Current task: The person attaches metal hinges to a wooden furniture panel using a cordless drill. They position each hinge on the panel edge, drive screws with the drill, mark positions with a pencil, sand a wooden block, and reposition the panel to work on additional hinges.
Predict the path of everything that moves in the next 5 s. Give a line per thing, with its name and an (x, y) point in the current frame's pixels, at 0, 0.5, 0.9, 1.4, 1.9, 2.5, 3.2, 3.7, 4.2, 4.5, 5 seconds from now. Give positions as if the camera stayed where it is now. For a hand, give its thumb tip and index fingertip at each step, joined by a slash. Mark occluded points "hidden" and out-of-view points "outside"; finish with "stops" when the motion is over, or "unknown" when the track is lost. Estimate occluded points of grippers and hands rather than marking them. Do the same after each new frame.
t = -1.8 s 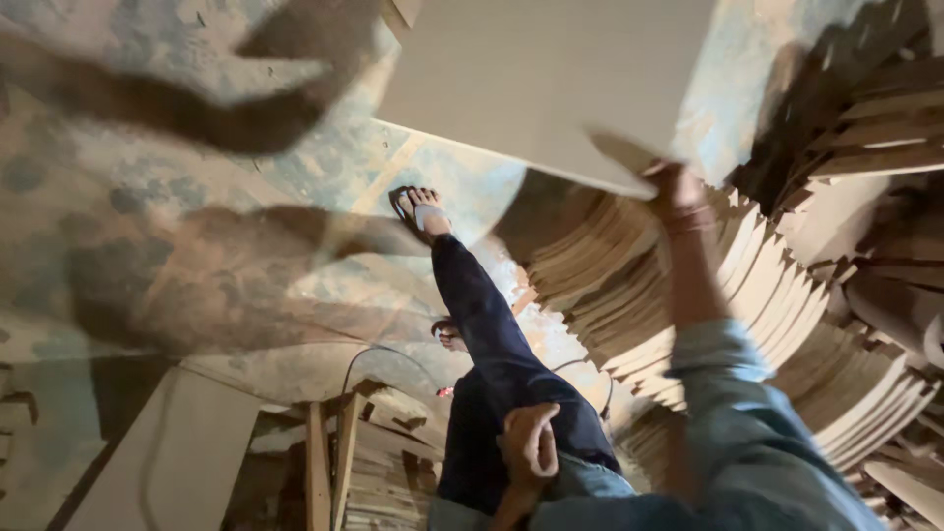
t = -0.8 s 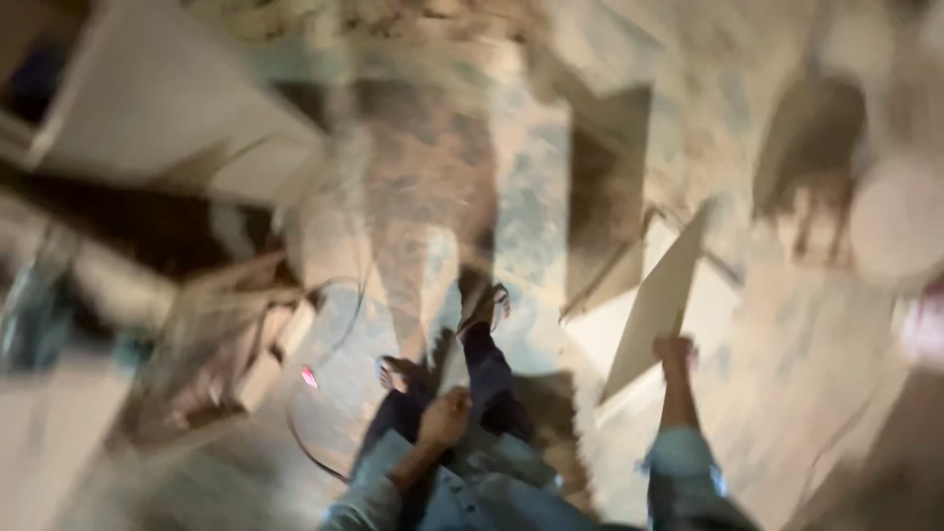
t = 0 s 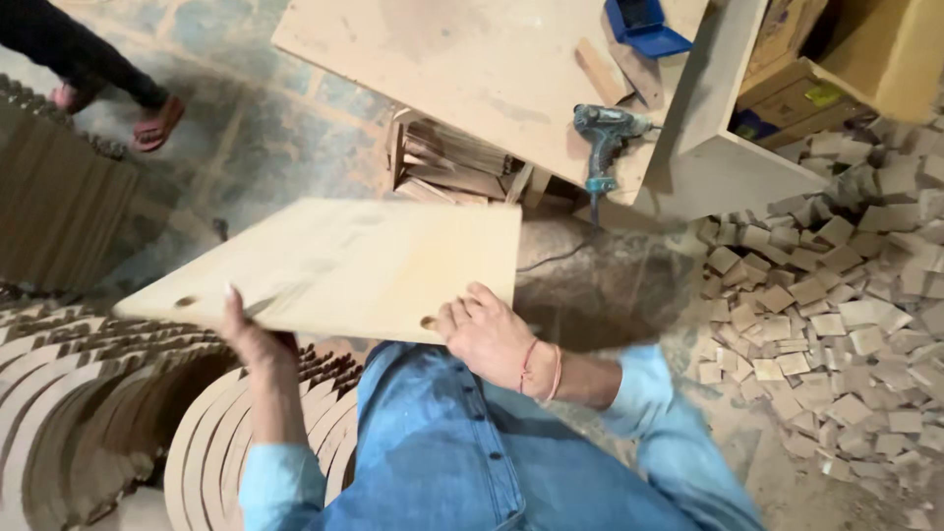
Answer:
wooden panel with two round holes: (354, 268) (208, 183) (343, 105) (402, 80) (414, 78) (414, 86) (437, 43) (445, 47) (438, 12) (495, 22) (495, 22)
small wooden guide block: (602, 71) (602, 71) (602, 71) (602, 71) (602, 71) (602, 71) (602, 71) (602, 71) (606, 54) (495, 65) (480, 165)
left hand: (234, 292)/(238, 276) (182, 320)/(185, 295) (267, 196)/(279, 181) (297, 121)/(318, 114) (347, 102)/(354, 103) (363, 134)/(362, 139) (398, 134)/(385, 135) (381, 148)/(379, 155) (368, 128)/(369, 134) (469, 101)/(427, 83) (460, 147)/(462, 162)
right hand: (458, 341)/(442, 320) (431, 280)/(408, 256) (497, 252)/(507, 199) (512, 202)/(515, 160) (491, 184)/(534, 130) (500, 192)/(542, 144) (522, 190)/(559, 135) (546, 138)/(572, 136) (603, 70)/(618, 38) (536, 81)/(548, 40) (610, 85)/(623, 89)

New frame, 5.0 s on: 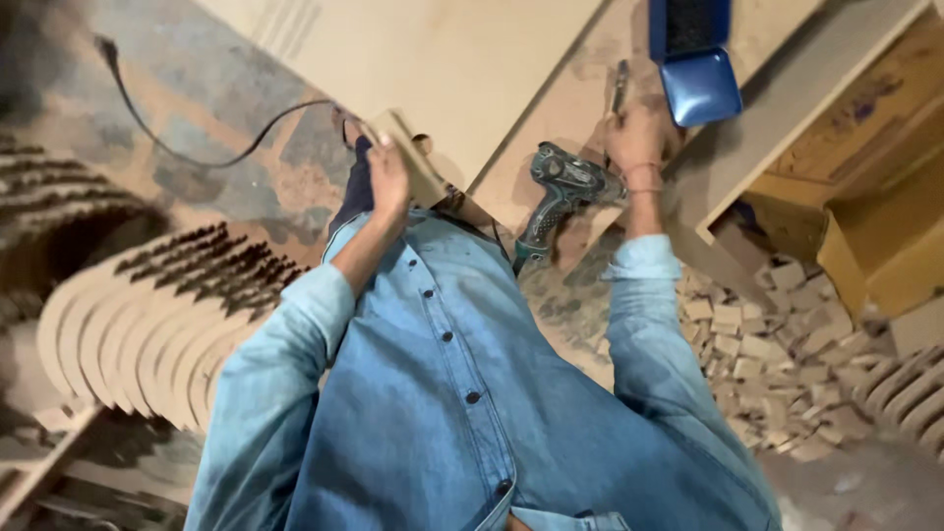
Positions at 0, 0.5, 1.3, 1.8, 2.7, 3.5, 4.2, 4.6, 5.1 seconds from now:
small wooden guide block: (409, 158) (429, 154) (427, 149) outside outside (433, 108) (598, 82) (602, 108) (602, 108)
black marking pencil: (619, 91) (534, 118) (513, 129) (423, 32) outside (463, 171) (615, 108) (622, 63) (625, 51)
left hand: (386, 133)/(394, 138) (434, 149)/(414, 143) (431, 146)/(407, 132) outside outside (427, 133)/(432, 119) (417, 165)/(387, 153) (414, 170)/(413, 172) (418, 167)/(405, 173)
right hand: (604, 105)/(618, 115) (517, 120)/(515, 114) (495, 129)/(493, 118) (382, 22)/(394, 11) outside (445, 168)/(466, 105) (601, 115)/(632, 72) (644, 53)/(656, 36) unknown

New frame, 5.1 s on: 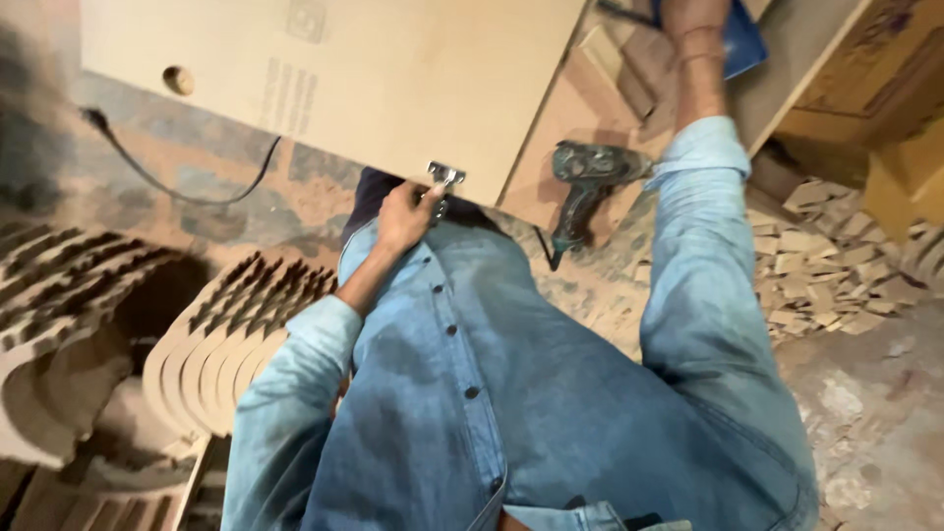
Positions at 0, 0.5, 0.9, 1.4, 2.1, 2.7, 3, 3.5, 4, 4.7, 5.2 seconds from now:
teal power drill: (590, 177) (590, 177) (590, 177) (590, 177) (590, 177) (590, 171) (593, 186) (542, 278) (496, 264) (484, 253) (486, 252)
metal cabinet hinge: (443, 186) (434, 184) (416, 183) (411, 176) (411, 176) (432, 186) (440, 192) (447, 194) (448, 194) stops
small dark screw: hidden hidden hidden (647, 167) (647, 166) (663, 170) (638, 177) (590, 191) (485, 184) (466, 192) (469, 194)
left hand: (442, 184)/(429, 189) (431, 189)/(420, 191) (413, 187)/(402, 195) (411, 179)/(403, 189) (412, 177)/(401, 187) (430, 190)/(427, 193) (437, 196)/(433, 196) (443, 201)/(432, 200) (443, 202)/(434, 203) (451, 203)/(442, 204) (452, 202)/(440, 204)

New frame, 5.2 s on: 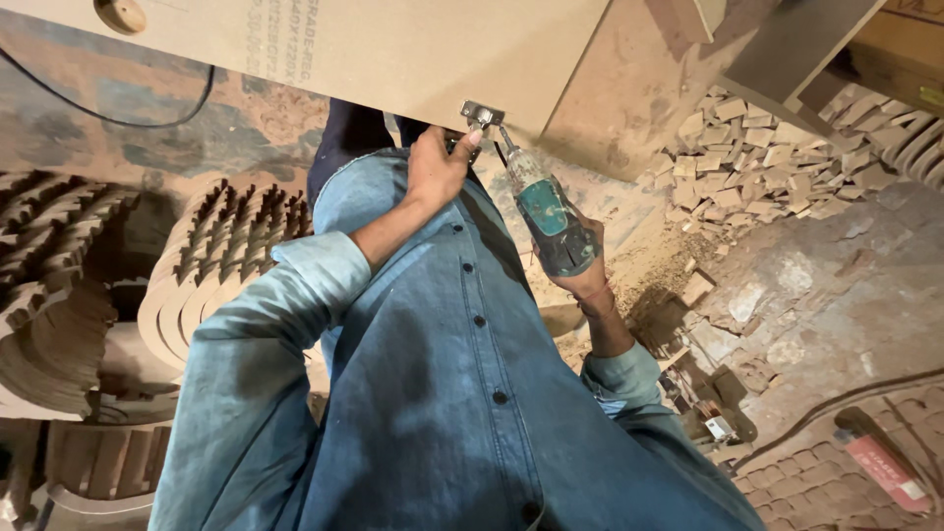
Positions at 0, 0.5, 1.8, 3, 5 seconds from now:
teal power drill: (544, 211) (546, 207) (551, 205) (507, 194) (634, 233)
left hand: (477, 134)/(461, 134) (480, 135)/(461, 135) (483, 136)/(463, 140) (462, 144)/(445, 149) (460, 82)/(438, 57)
right hand: (533, 242)/(545, 209) (536, 237)/(545, 204) (544, 233)/(547, 211) (510, 238)/(530, 197) (601, 247)/(611, 238)

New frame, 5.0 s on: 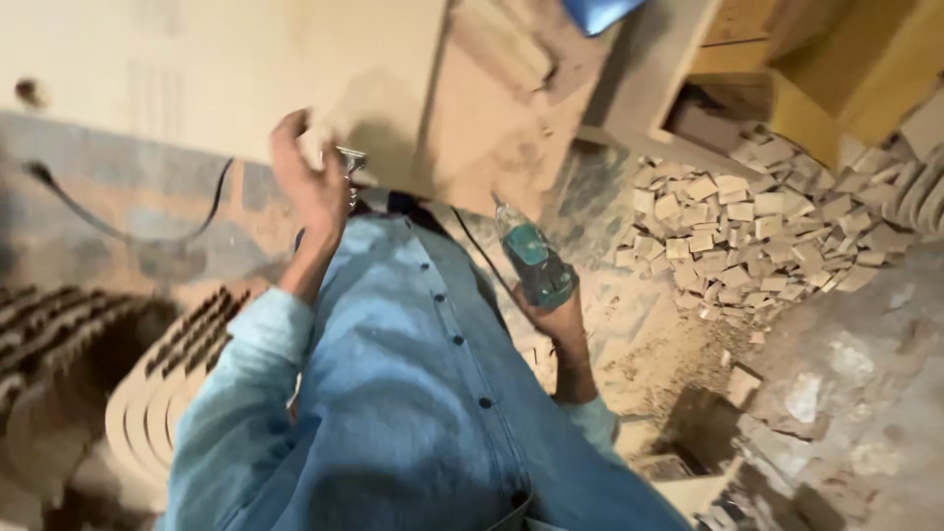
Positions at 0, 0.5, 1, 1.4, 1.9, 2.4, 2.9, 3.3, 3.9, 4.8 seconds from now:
teal power drill: (533, 258) (556, 292) (560, 272) (505, 250) (389, 248) (392, 243) (410, 240) (404, 234) (398, 229) (376, 221)
small dark screw: hidden hidden hidden hidden (343, 163) (373, 184) (374, 186) (376, 185) (372, 183) hidden
right hand: (513, 282)/(521, 272) (528, 312)/(538, 305) (535, 293)/(549, 280) (481, 269)/(488, 259) (386, 285)/(391, 238) (385, 274)/(389, 242) (403, 275)/(405, 250) (395, 269)/(401, 242) (390, 263)/(394, 236) (357, 251)/(358, 216)

